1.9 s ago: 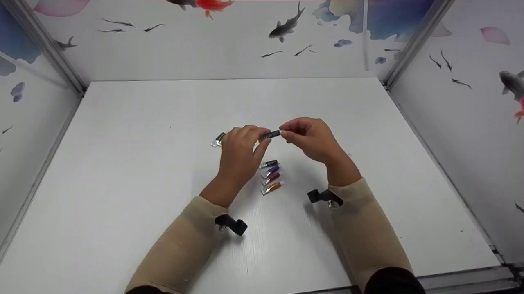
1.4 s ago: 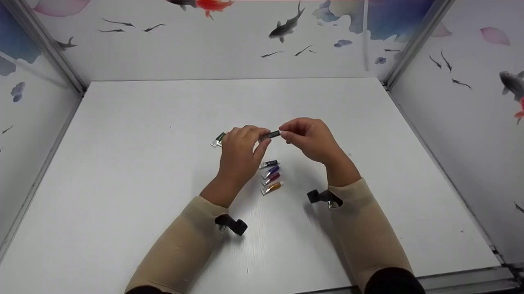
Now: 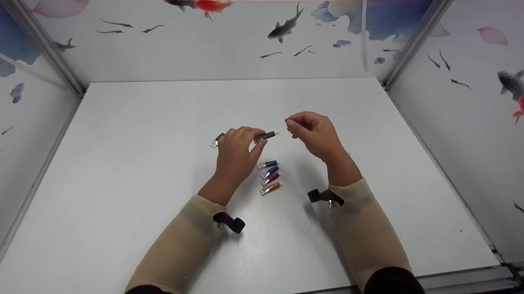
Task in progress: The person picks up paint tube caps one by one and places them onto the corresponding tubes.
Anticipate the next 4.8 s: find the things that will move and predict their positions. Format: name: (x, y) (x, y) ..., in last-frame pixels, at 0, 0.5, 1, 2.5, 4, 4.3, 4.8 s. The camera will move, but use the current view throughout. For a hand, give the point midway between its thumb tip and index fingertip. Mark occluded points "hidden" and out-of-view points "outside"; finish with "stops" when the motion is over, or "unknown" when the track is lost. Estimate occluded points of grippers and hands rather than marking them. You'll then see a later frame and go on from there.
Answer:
black paint tube: (267, 136) (265, 141) (266, 146) (264, 155) stops
left hand: (269, 138) (268, 142) (269, 149) (268, 157) (257, 150) (245, 145) (234, 143)
right hand: (289, 125) (291, 123) (297, 120) (317, 114) (335, 134) (331, 137) (333, 140)

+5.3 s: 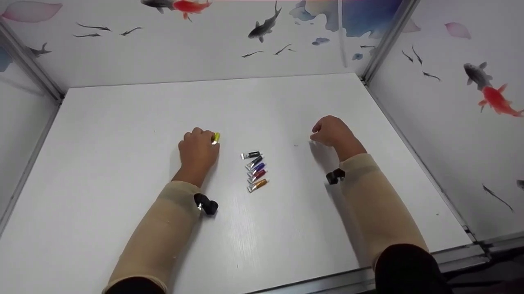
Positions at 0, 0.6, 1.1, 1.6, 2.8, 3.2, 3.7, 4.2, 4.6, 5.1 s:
yellow paint tube: (216, 138) (218, 139) (218, 139) (223, 133) (242, 125) (246, 124) (248, 125) (250, 125) stops
left hand: (219, 141) (220, 142) (219, 140) (223, 137) (244, 126) (246, 126) (248, 126) (250, 126) stops
right hand: (317, 136) (317, 140) (317, 140) (308, 132) (282, 124) (274, 124) (270, 125) (267, 126) stops

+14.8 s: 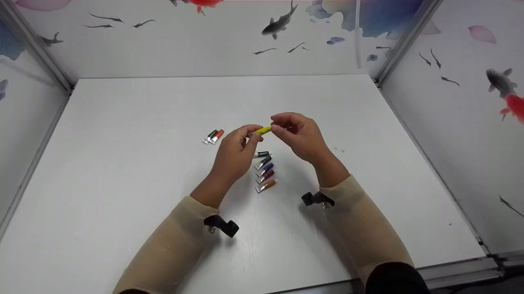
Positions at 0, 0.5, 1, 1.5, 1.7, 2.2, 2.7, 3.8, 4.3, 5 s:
right hand: (276, 126) (275, 129) (275, 129) (275, 130) (275, 130) (275, 129) (275, 129) (277, 129) (282, 126) (300, 124)

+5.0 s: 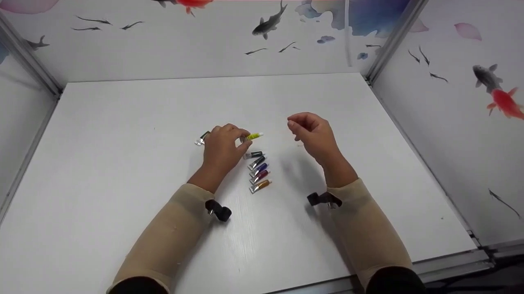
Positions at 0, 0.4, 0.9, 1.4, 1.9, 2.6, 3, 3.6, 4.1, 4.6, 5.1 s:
small white tube cap: (261, 134) (257, 138) (259, 141) stops
left hand: (255, 139) (251, 142) (253, 145) (252, 146) (252, 147) (254, 147) (241, 140) (218, 138) (215, 139) stops
right hand: (292, 123) (308, 121) (322, 121) (333, 126) (338, 128) (340, 129) (340, 129) (338, 130) (339, 130) (341, 131) (339, 137)

